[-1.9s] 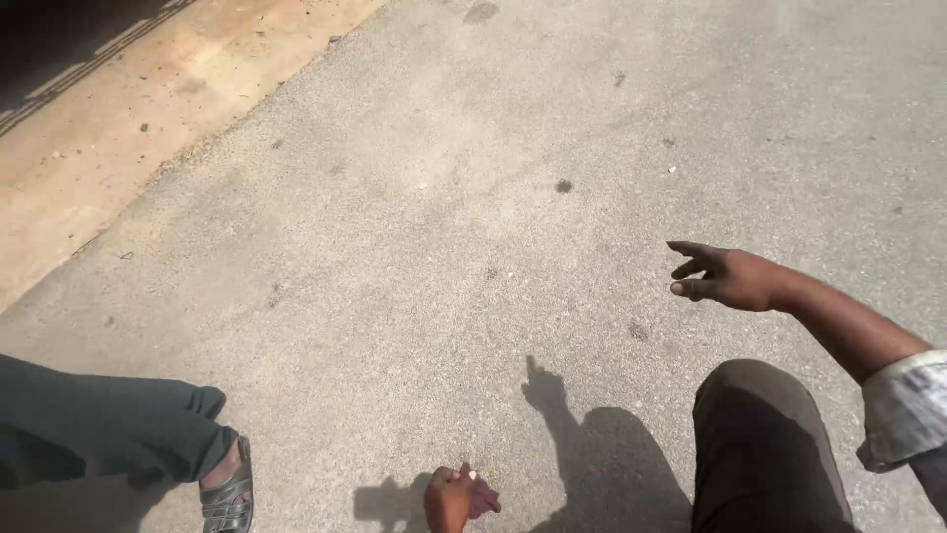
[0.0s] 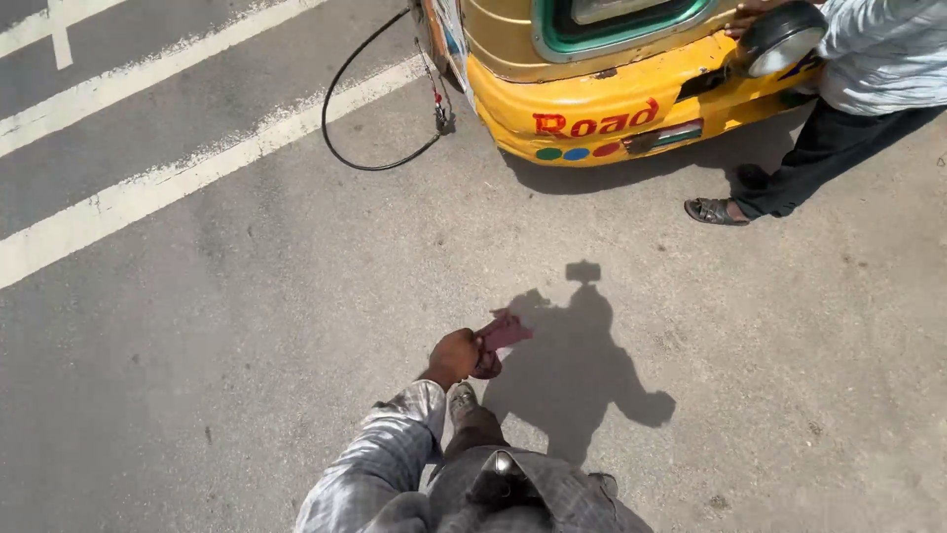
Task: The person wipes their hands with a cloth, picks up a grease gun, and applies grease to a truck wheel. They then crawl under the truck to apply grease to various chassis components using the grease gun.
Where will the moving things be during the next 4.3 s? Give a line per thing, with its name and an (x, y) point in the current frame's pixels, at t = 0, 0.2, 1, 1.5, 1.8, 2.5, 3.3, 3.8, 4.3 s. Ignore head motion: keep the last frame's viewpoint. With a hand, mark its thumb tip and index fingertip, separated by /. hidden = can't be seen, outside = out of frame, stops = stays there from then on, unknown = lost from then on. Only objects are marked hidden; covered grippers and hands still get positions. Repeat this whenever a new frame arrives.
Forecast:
maroon cloth rag: (502, 333) (413, 365) (312, 157) (302, 68) (315, 47) hidden hidden outside outside
grease gun with black hose: (441, 113) (441, 113) (441, 113) (441, 113) (441, 113) (438, 116) (329, 17) outside outside
left hand: (476, 339)/(470, 343) (397, 351)/(406, 344) (301, 148)/(315, 142) (286, 64)/(299, 64) (304, 37)/(316, 46) (437, 126)/(428, 118) (340, 10)/(341, 20) outside outside

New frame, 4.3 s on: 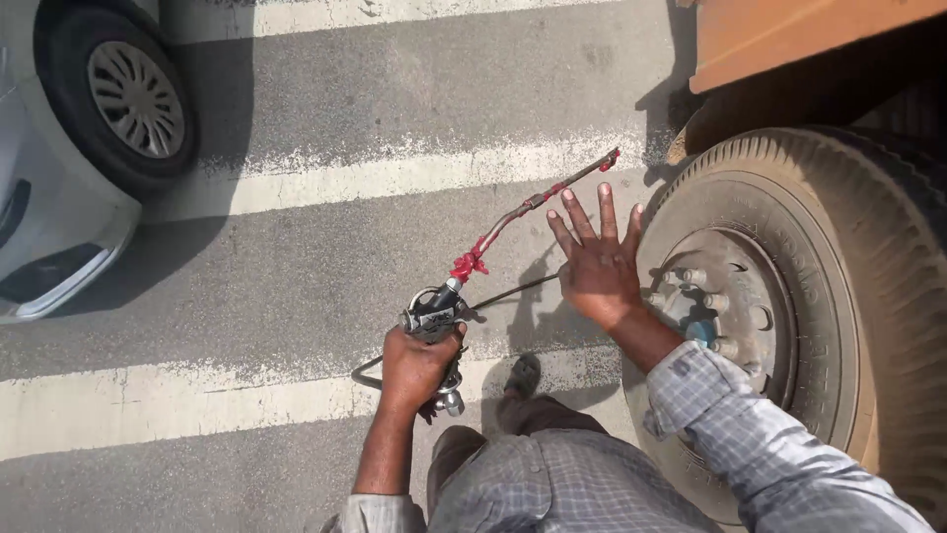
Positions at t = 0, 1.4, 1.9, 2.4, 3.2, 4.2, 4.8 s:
maroon cloth rag: (429, 409) outside outside outside outside outside outside
grease gun with black hose: (435, 312) outside outside outside outside outside outside
left hand: (463, 334)/(455, 334) outside outside outside outside outside outside
right hand: (576, 269)/(560, 213) outside unknown

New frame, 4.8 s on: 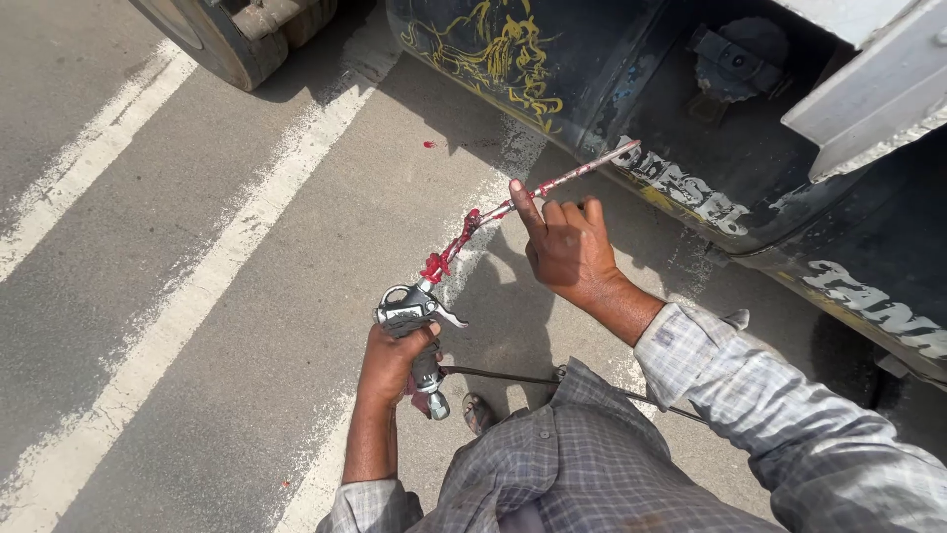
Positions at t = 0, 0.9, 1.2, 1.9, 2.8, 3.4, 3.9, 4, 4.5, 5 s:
maroon cloth rag: (422, 400) (418, 388) (410, 383) (406, 375) (660, 276) (763, 350) (658, 286) (631, 256) (535, 264) (723, 215)
grease gun with black hose: (408, 308) (414, 304) (401, 301) (400, 288) (435, 268) (411, 290) (416, 299) (417, 301) (422, 325) (380, 332)
left hand: (438, 329)/(433, 321) (439, 326)/(433, 317) (427, 322)/(422, 313) (424, 301)/(419, 299) (458, 287)/(451, 281) (433, 304)/(427, 296) (446, 314)/(436, 306) (447, 317)/(435, 309) (448, 347)/(437, 332) (408, 353)/(396, 336)
right hand: (541, 237)/(519, 182) (497, 265)/(493, 193) (509, 291)/(503, 229) (510, 252)/(504, 219) (656, 282)/(652, 275) (716, 352)/(742, 285) (671, 301)/(656, 258) (631, 287)/(627, 225) (532, 274)/(549, 251) (700, 189)/(714, 196)

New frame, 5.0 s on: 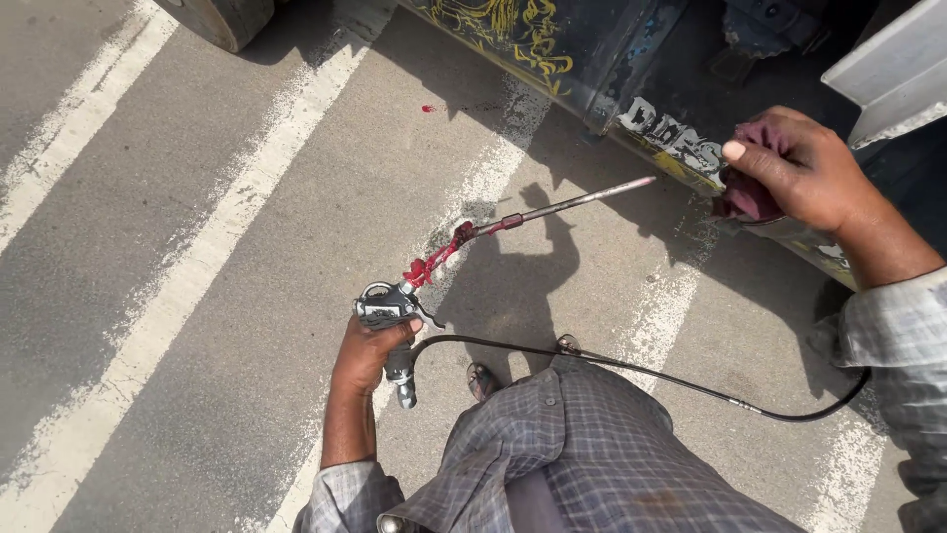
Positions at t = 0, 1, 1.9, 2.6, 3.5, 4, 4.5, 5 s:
maroon cloth rag: (752, 178) hidden (567, 296) (626, 228) (642, 236) (618, 237) (660, 243) (504, 240)
grease gun with black hose: (388, 305) (412, 291) (427, 288) (423, 284) (409, 315) (410, 304) (380, 308) (380, 311)
left hand: (418, 326)/(404, 309) (441, 315)/(431, 299) (459, 309)/(449, 297) (453, 302)/(444, 293) (438, 333)/(430, 323) (440, 327)/(430, 317) (408, 324)/(402, 316) (407, 329)/(400, 318)
right hand: (728, 150)/(741, 157) (556, 242)/(533, 192) (563, 254)/(524, 238) (625, 217)/(620, 191) (634, 227)/(641, 211) (627, 213)/(629, 203) (656, 225)/(650, 208) (496, 242)/(488, 227)

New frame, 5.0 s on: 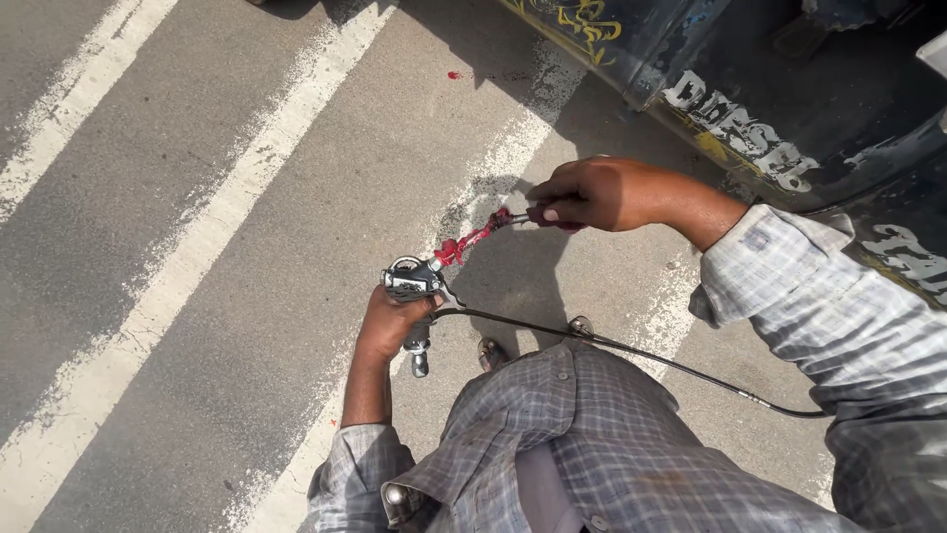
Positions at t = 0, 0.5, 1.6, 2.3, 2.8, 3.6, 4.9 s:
maroon cloth rag: (553, 216) (562, 231) (367, 70) hidden hidden hidden (386, 148)
grease gun with black hose: (414, 280) (417, 245) (318, 38) (300, 31) (328, 39) (371, 15) (464, 70)
left hand: (440, 300)/(433, 289) (429, 265)/(428, 258) (302, 18)/(310, 20) (303, 32)/(309, 47) (291, 66)/(306, 81) (422, 107)/(431, 113) (394, 132)/(395, 143)
right hand: (546, 217)/(536, 201) (543, 230)/(538, 227) (364, 61)/(366, 60) (298, 59)/(304, 50) (311, 63)/(313, 60) (354, 29)/(358, 31) (473, 70)/(461, 56)

